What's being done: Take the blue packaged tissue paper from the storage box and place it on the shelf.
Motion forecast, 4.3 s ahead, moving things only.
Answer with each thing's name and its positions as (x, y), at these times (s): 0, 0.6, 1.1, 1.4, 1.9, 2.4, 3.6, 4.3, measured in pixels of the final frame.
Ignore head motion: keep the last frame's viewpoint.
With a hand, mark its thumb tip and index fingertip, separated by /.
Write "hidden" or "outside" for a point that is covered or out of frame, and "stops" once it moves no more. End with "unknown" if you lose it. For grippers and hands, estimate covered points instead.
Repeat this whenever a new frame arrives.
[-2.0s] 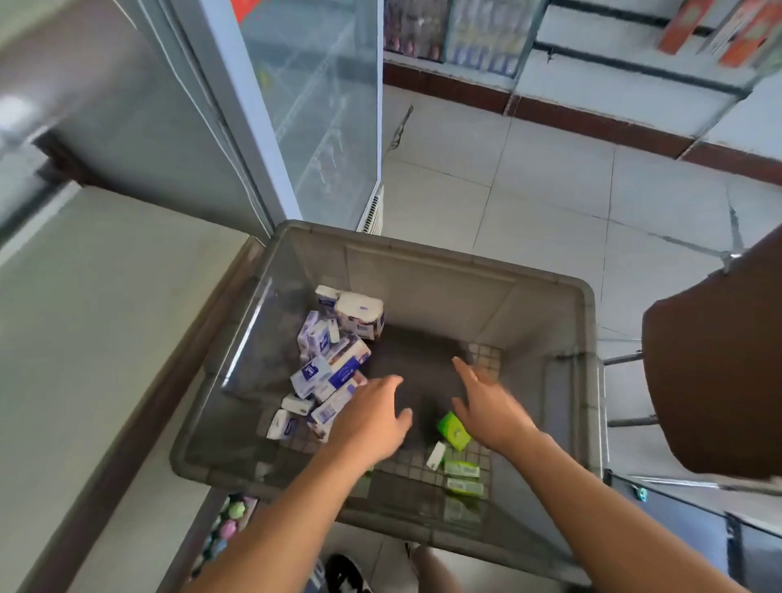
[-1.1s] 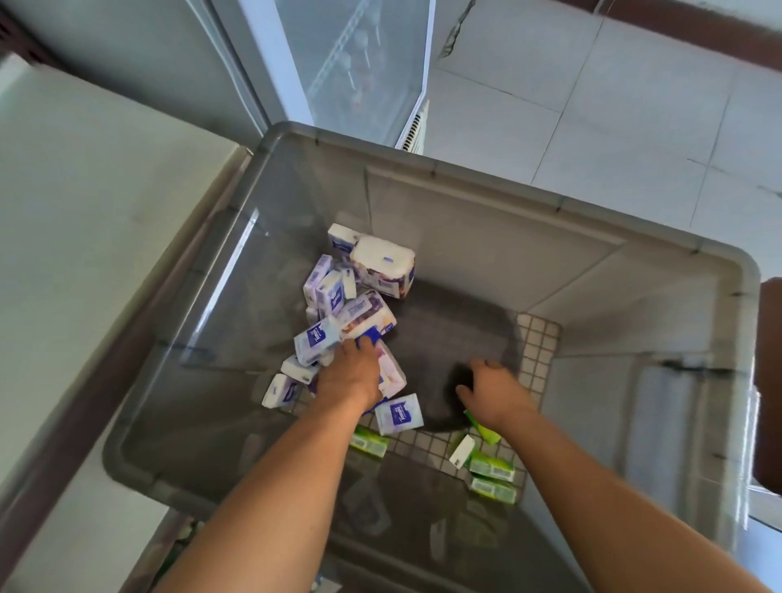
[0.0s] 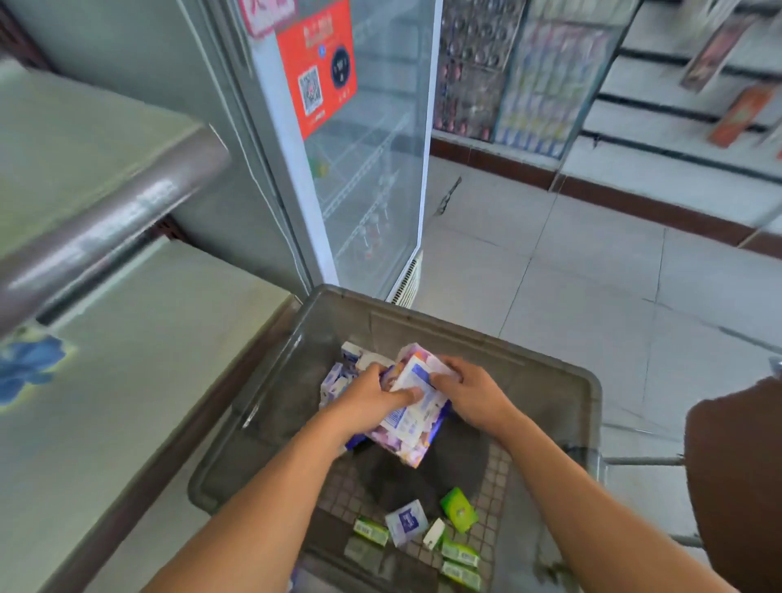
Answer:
blue and white tissue pack: (413, 405) (351, 347) (218, 323) outside hidden hidden hidden hidden
left hand: (423, 390)/(403, 381) (335, 314)/(373, 353) (44, 293)/(140, 301) outside unknown
right hand: (432, 374)/(426, 368) (391, 346)/(384, 273) (251, 272)/(276, 245) outside unknown

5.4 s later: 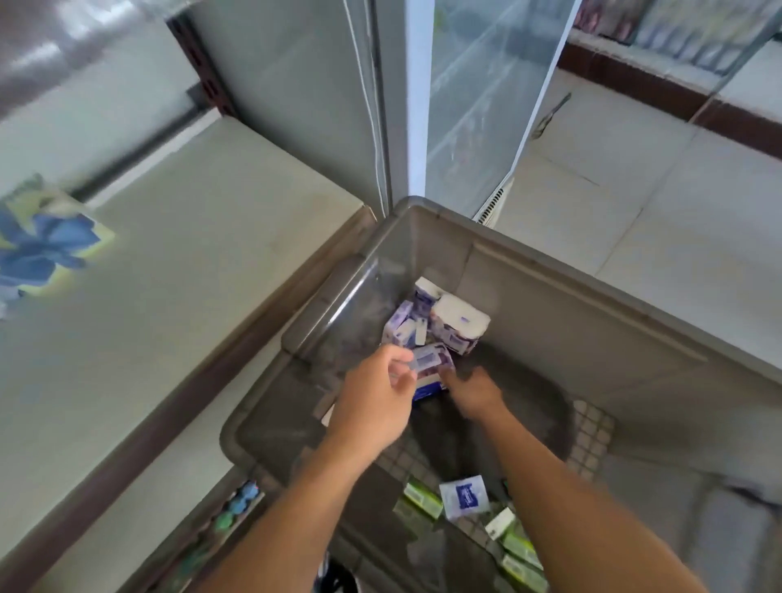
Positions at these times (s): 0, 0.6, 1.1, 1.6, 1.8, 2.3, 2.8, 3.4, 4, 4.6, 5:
blue and white tissue pack: (428, 370) (440, 382) (500, 360) (407, 147) hidden hidden hidden hidden hidden hidden hidden
left hand: (410, 370)/(414, 355) (414, 370)/(416, 355) (540, 448)/(494, 318) unknown
right hand: (441, 367)/(457, 380) (457, 370)/(470, 365) (519, 340)/(546, 330) unknown

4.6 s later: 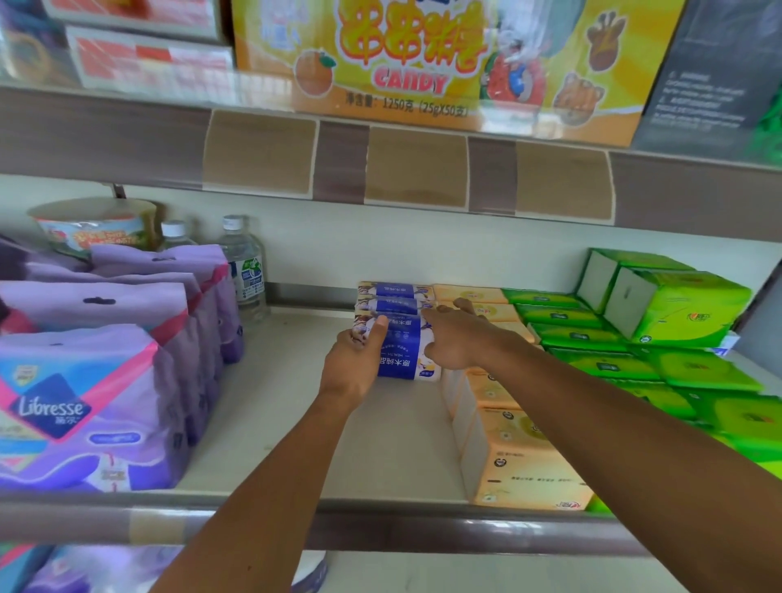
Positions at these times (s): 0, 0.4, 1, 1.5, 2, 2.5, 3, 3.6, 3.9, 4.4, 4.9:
blue and white tissue pack: outside outside outside outside outside outside outside outside outside outside (475, 398)
left hand: (381, 321)/(368, 332) (380, 316)/(342, 301) outside outside outside outside outside outside outside outside (405, 366)/(392, 355)
right hand: (420, 352)/(420, 311) (438, 334)/(438, 286) outside outside outside outside outside outside outside outside (511, 369)/(510, 353)

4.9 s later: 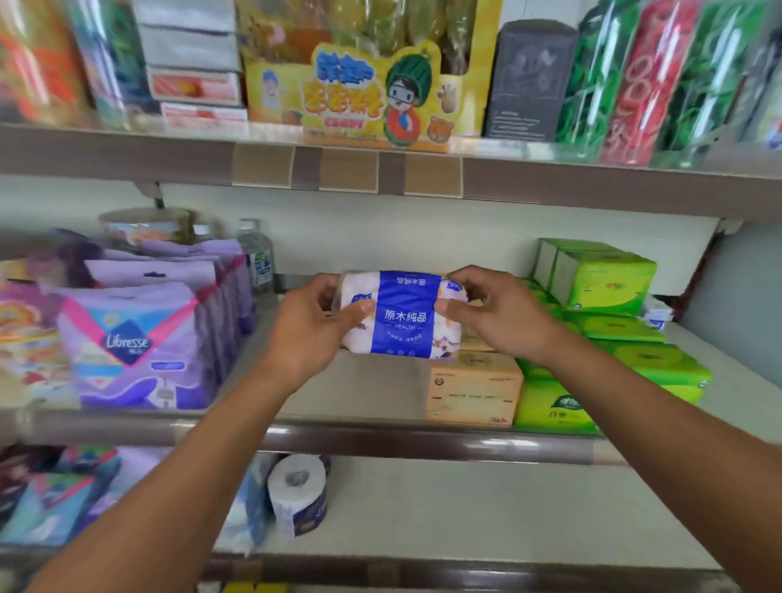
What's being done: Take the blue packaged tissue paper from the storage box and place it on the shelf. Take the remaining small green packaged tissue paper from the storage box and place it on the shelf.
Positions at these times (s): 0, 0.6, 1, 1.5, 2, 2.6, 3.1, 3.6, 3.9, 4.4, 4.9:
blue and white tissue pack: (402, 314) (367, 321) (381, 332) stops
left hand: (362, 301)/(354, 294) (337, 317)/(331, 307) (355, 325)/(345, 309) (366, 338)/(356, 312) (358, 314)/(341, 285) (607, 353)/(608, 324) outside outside outside outside outside
right hand: (433, 302)/(434, 293) (388, 311)/(393, 300) (397, 324)/(403, 304) (379, 344)/(379, 296) (368, 334)/(374, 287) (632, 380)/(637, 353) outside outside outside outside outside

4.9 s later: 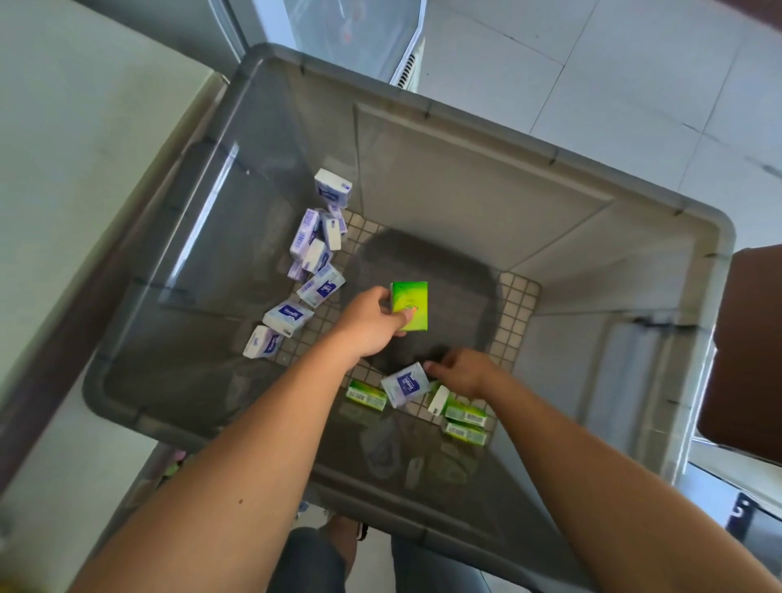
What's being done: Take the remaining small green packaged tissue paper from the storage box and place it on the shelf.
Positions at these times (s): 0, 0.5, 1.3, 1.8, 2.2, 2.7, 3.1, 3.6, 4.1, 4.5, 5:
small green tissue packet: (409, 306) (405, 297) (418, 287) (419, 302) (407, 268) (240, 186) hidden hidden hidden hidden hidden
small green tissue packet: (439, 399) (443, 327) (423, 285) (424, 300) (411, 267) (259, 183) hidden hidden hidden hidden hidden
small green tissue packet: (466, 415) (466, 415) (466, 415) (464, 350) (463, 260) (296, 167) hidden hidden hidden hidden hidden
left hand: (409, 313)/(401, 305) (407, 303)/(399, 292) (420, 289)/(419, 285) (418, 302)/(415, 292) (409, 267)/(406, 263) (238, 181)/(292, 168) unknown
right hand: (427, 363)/(445, 378) (450, 321)/(455, 313) (455, 358)/(454, 352) (444, 376)/(456, 376) (490, 221)/(474, 262) (302, 67)/(314, 207) unknown

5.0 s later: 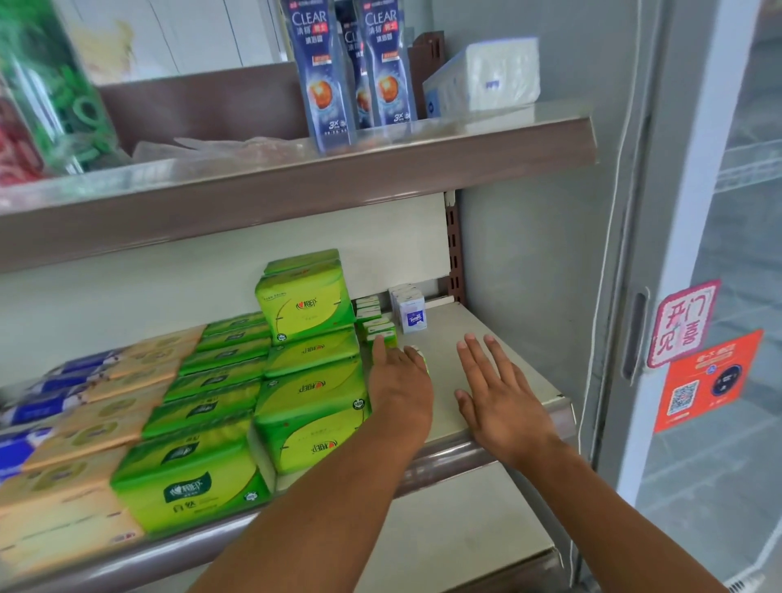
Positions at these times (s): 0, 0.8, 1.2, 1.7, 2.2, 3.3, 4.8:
small green tissue packet: (417, 358) hidden hidden hidden hidden (389, 364) (389, 364)
left hand: (407, 387)/(403, 337) (394, 373)/(387, 325) (392, 371)/(386, 324) (389, 367)/(382, 320) (411, 368)/(400, 317) (349, 362)/(342, 314) (363, 367)/(349, 310)
right hand: (460, 384)/(467, 342) (462, 387)/(468, 340) (457, 386)/(466, 338) (457, 387)/(464, 342) (460, 388)/(464, 342) (394, 311)/(379, 329) (426, 304)/(421, 290)

